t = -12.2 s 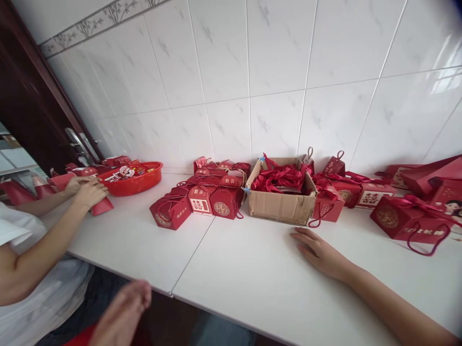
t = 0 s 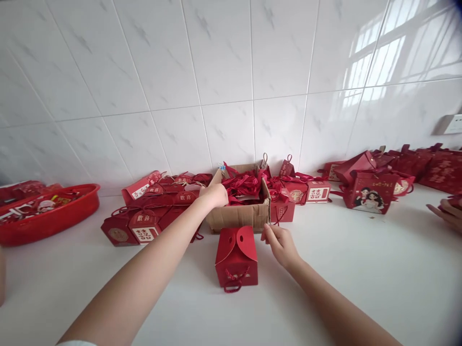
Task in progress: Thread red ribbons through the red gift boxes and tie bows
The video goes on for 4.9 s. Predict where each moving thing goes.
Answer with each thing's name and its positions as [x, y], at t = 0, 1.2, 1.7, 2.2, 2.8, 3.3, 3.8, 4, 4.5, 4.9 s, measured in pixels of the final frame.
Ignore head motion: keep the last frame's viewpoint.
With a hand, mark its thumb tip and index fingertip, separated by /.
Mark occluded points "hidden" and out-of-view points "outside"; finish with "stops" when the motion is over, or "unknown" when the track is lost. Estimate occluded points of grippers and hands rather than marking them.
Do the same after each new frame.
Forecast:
red satin ribbon: hidden hidden hidden [259, 226] [268, 212] [264, 221] [259, 235] [256, 243] [271, 266] [276, 268]
left hand: [233, 193]/[228, 192] [236, 187]/[235, 187] [237, 189]/[238, 188] [264, 260]/[261, 256] [140, 180]/[145, 176] [232, 249]/[232, 231] [227, 261]/[231, 246] [225, 263]/[230, 247] [229, 254]/[233, 242] [228, 244]/[236, 239]
right hand: [265, 224]/[264, 243] [267, 219]/[265, 239] [267, 219]/[264, 237] [264, 227]/[269, 245] [275, 220]/[272, 232] unknown

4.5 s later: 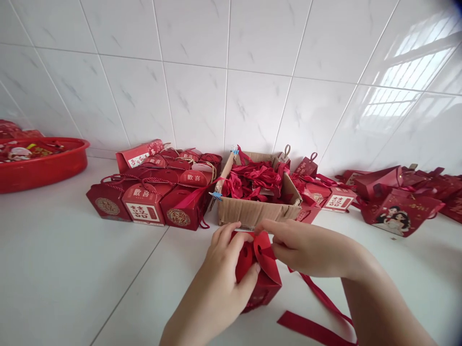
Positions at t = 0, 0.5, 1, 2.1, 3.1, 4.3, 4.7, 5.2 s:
red satin ribbon: [318, 291] [324, 294] [341, 301] [359, 217] [321, 244] [251, 249] [253, 239] [250, 239]
left hand: [253, 260]/[257, 244] [253, 248]/[260, 240] [257, 244]/[261, 249] [252, 258]/[242, 241] [225, 236]/[223, 223] [232, 238]/[238, 228] [231, 237]/[237, 227] [233, 237]/[237, 247]
right hand: [273, 245]/[274, 250] [271, 241]/[254, 241] [274, 248]/[265, 252] outside [302, 195]/[307, 211] [247, 245]/[253, 259] [249, 242]/[239, 242] [246, 241]/[234, 242]

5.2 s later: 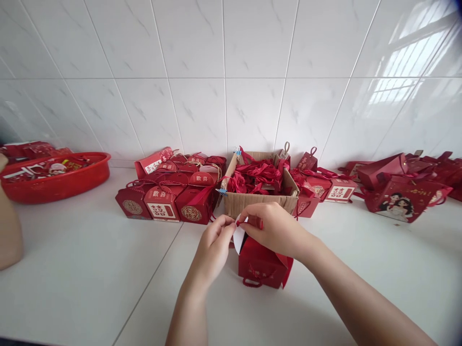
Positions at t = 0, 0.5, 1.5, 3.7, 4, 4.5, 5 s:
red satin ribbon: [251, 224] [253, 224] [236, 221] [263, 225] [267, 225] [273, 228] [275, 228]
left hand: [237, 223]/[241, 231] [238, 220]/[239, 227] [183, 179]/[184, 184] [237, 161]/[237, 156] [243, 168]/[231, 167] [258, 156]/[238, 130] [268, 152]/[273, 143]
right hand: [248, 226]/[239, 227] [249, 225]/[238, 229] [306, 244]/[289, 234] [363, 169]/[352, 174] [362, 164]/[348, 164] [339, 157]/[364, 113] [337, 154]/[345, 150]

